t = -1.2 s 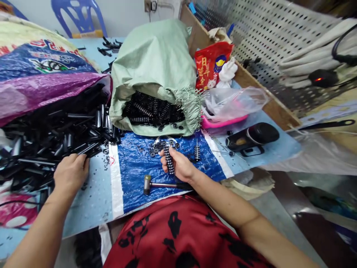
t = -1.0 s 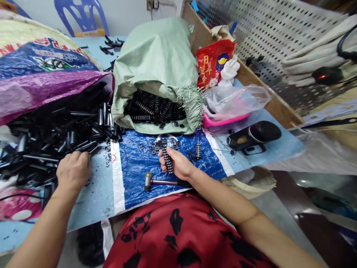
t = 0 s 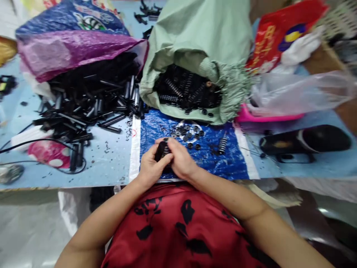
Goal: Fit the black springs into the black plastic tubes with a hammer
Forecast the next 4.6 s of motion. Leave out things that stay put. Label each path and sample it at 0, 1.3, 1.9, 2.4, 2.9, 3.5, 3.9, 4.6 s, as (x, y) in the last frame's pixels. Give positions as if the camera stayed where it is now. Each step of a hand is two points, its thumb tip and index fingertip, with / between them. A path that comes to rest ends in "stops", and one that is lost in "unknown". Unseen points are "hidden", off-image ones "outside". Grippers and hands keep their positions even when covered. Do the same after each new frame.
small hammer with black grip: hidden (186, 168) (170, 150) (177, 159) (175, 157) stops
black spring: (166, 151) (145, 148) (145, 149) (127, 168) hidden hidden hidden hidden
black plastic tube: (160, 153) (145, 148) (145, 149) (127, 168) hidden hidden hidden hidden
black plastic tube: hidden hidden hidden hidden (112, 131) (112, 140) (146, 147) (156, 145)
black spring: hidden hidden hidden hidden hidden (177, 86) (181, 138) (164, 143)
left hand: (172, 154)/(165, 149) (151, 151)/(147, 148) (155, 154)/(147, 151) (134, 169)/(124, 166) (116, 134)/(115, 138) (117, 141)/(112, 138) (153, 139)/(149, 138) (167, 144)/(163, 147)
right hand: (171, 138)/(161, 141) (189, 170)/(191, 168) (176, 154)/(176, 150) (180, 163)/(180, 157) (177, 131)/(176, 131) (182, 91)/(183, 85) (182, 117)/(172, 129) (164, 166)/(166, 131)

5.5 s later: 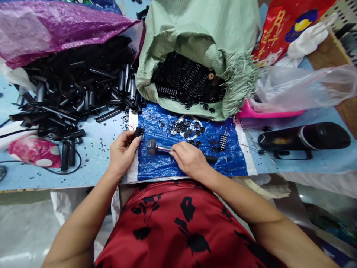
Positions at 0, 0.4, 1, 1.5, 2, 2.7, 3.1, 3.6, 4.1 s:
small hammer with black grip: (177, 153) (170, 143) (169, 151) (190, 148) (190, 148) (190, 148) (190, 148) (190, 148) (172, 139)
black plastic tube: (135, 137) (143, 144) (134, 151) hidden hidden hidden hidden hidden hidden
black spring: (138, 137) (143, 144) (134, 151) hidden hidden hidden hidden hidden hidden
black plastic tube: hidden hidden hidden (109, 112) (99, 144) (162, 143) (151, 145) (157, 151) (143, 144)
black spring: hidden hidden hidden (168, 90) (179, 111) (170, 138) (165, 150) (161, 153) (143, 144)
left hand: (143, 140)/(139, 136) (151, 148)/(145, 146) (136, 154)/(128, 152) (113, 115)/(110, 119) (98, 134)/(99, 144) (173, 145)/(166, 141) (154, 140)/(159, 144) (162, 145)/(159, 143) (149, 147)/(143, 144)
right hand: (172, 153)/(173, 150) (170, 144)/(170, 144) (171, 156)/(170, 152) (171, 97)/(171, 94) (182, 108)/(182, 106) (176, 126)/(162, 125) (161, 170)/(165, 133) (159, 173)/(160, 137) (172, 143)/(169, 139)

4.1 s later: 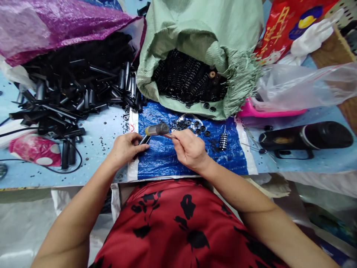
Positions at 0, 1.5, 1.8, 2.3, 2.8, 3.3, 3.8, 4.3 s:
small hammer with black grip: (173, 137) (180, 140) (180, 140) (180, 140) (180, 140) (180, 140) (180, 140) (174, 140)
black plastic tube: hidden (126, 123) (118, 135) (135, 137) (149, 144) (152, 146) (156, 151) (137, 140)
black spring: hidden hidden hidden (176, 128) (177, 139) (162, 145) (159, 155) (137, 140)
left hand: (149, 145)/(143, 142) (122, 125)/(124, 121) (117, 131)/(117, 131) (142, 127)/(141, 127) (162, 140)/(158, 140) (165, 146)/(160, 149) (160, 146)/(159, 142) (142, 142)/(139, 138)
right hand: (172, 141)/(169, 138) (191, 80)/(194, 67) (183, 90)/(192, 61) (175, 113)/(165, 119) (181, 121)/(162, 126) (161, 168)/(159, 129) (155, 173)/(154, 140) (172, 144)/(172, 141)

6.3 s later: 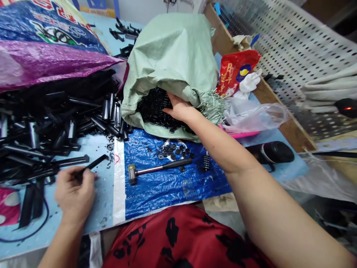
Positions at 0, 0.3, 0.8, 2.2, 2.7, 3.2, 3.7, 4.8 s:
black plastic tube: (92, 165) (104, 165) (103, 161) (101, 179) (138, 177) (137, 180) (139, 181) (125, 176)
black spring: hidden hidden hidden (175, 122) (170, 167) (146, 181) (142, 188) (125, 176)
left hand: (90, 171)/(84, 168) (106, 168)/(102, 167) (112, 164)/(102, 162) (106, 170)/(103, 164) (140, 165)/(137, 162) (153, 182)/(146, 178) (139, 180)/(137, 173) (135, 178)/(125, 179)
right hand: (163, 108)/(164, 91) (162, 112)/(164, 92) (199, 165)/(202, 149) (173, 127)/(173, 124) (171, 147)/(157, 153) (148, 208)/(147, 162) (143, 206)/(140, 174) (152, 173)/(149, 163)

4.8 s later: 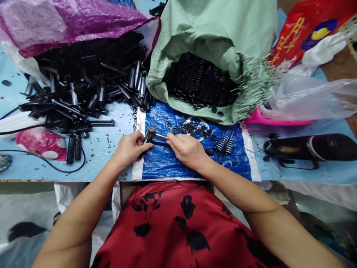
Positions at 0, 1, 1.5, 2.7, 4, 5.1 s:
small hammer with black grip: (175, 141) (164, 136) (169, 135) (169, 135) (179, 131) (172, 138)
black plastic tube: (102, 123) (97, 121) (125, 126) (157, 139) (147, 137) hidden
black spring: hidden hidden hidden (166, 136) (147, 137) hidden
left hand: (153, 144)/(143, 144) (107, 125)/(101, 131) (130, 125)/(125, 124) (173, 141)/(166, 139) (153, 141)/(148, 137) (86, 133)/(82, 138)
right hand: (171, 142)/(169, 133) (155, 137)/(160, 135) unknown

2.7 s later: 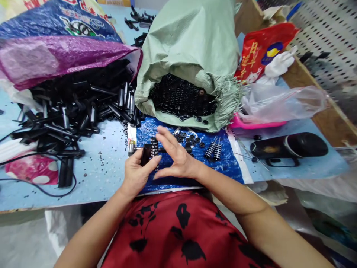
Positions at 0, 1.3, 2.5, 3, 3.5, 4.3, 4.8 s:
small hammer with black grip: (160, 150) (165, 145) (160, 153) (168, 150) stops
black plastic tube: (146, 155) (137, 153) hidden hidden hidden hidden hidden
black spring: (154, 151) (138, 153) hidden hidden hidden hidden hidden
black plastic tube: hidden hidden (73, 151) (118, 149) (113, 144) (161, 148) (153, 150)
black spring: hidden hidden hidden hidden hidden (176, 164) (177, 151)
left hand: (160, 156)/(155, 154) (144, 156)/(140, 153) (78, 156)/(74, 161) (118, 153)/(120, 151) (116, 145)/(113, 143) (169, 149)/(165, 150) (169, 151)/(160, 151)
right hand: (154, 178)/(156, 133) (168, 152)/(165, 147) (158, 153)/(160, 148) (176, 87)/(172, 81) (177, 90)/(179, 85) (169, 150)/(164, 155) (178, 131)/(166, 138)

